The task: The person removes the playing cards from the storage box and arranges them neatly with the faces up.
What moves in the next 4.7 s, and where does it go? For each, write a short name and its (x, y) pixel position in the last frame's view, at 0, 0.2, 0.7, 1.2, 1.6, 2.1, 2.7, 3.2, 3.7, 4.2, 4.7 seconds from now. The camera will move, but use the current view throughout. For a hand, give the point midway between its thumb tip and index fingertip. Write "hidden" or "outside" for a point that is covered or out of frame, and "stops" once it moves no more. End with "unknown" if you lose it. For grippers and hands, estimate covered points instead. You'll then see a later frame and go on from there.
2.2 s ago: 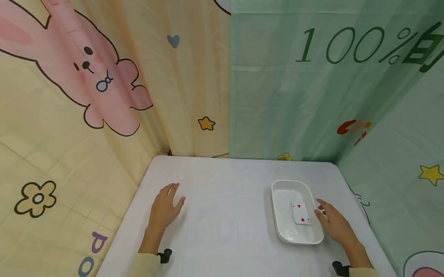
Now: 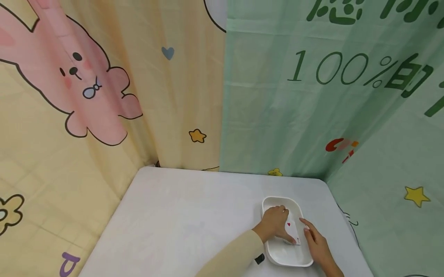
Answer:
two of hearts playing card: (291, 232) (291, 232) (292, 231) (291, 229) (287, 225) (273, 211) (247, 211) stops
left hand: (290, 228) (292, 232) (289, 236) (289, 234) (287, 227) (274, 214) (246, 212) (246, 215) (246, 215) (245, 215) (249, 211)

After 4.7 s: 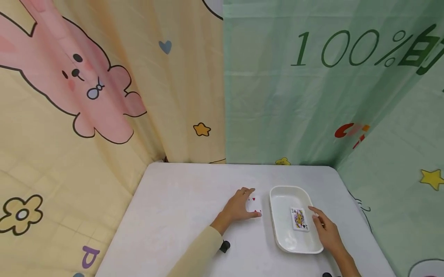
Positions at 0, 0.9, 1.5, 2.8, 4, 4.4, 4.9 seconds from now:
black queen playing card: (299, 219) (299, 219) (299, 219) (298, 216) (238, 196) (236, 205) (237, 204)
left hand: (257, 203) (296, 211) (301, 218) (297, 217) (237, 199) (234, 205) (236, 206)

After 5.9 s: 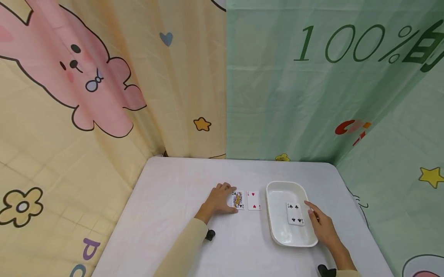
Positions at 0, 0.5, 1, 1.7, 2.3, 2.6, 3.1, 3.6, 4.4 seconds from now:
four of clubs playing card: (295, 214) (295, 214) (295, 214) (295, 214) (295, 214) (296, 215) (297, 213) (296, 209) (241, 192)
left hand: (235, 200) (238, 194) (273, 191) (294, 212) (293, 217) (294, 217) (295, 216) (294, 210) (239, 193)

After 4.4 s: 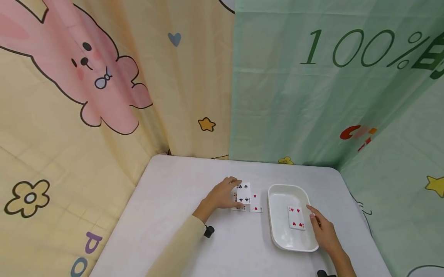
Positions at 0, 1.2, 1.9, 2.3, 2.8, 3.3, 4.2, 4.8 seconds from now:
four of clubs playing card: (243, 193) (223, 198) stops
left hand: (242, 195) (222, 200) (222, 201) (222, 201) (224, 198) (244, 197) (286, 206) (294, 211)

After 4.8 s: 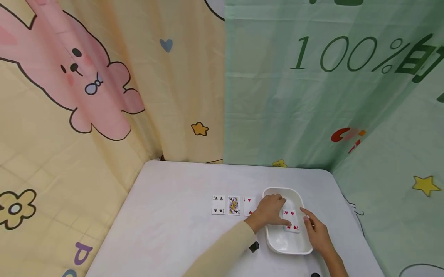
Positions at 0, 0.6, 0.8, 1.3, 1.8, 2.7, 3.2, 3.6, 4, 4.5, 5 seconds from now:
four of hearts playing card: (291, 220) (291, 220) (291, 220) (291, 221) (293, 218) (262, 199) (231, 195) (215, 196) (204, 200) (202, 204) (202, 204)
left hand: (288, 213) (289, 221) (288, 222) (290, 224) (292, 219) (262, 200) (231, 195) (213, 197) (203, 201) stops

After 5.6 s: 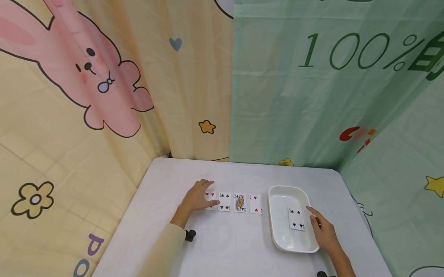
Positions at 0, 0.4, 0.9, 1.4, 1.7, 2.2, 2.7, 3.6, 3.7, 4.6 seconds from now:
four of spades playing card: (296, 219) (296, 219) (296, 219) (296, 219) (296, 219) (296, 219) (298, 219) (293, 213) (290, 211) (244, 192)
left hand: (215, 193) (240, 188) (276, 196) (292, 205) (296, 213) (294, 219) (295, 222) (291, 213) (289, 212) (242, 193)

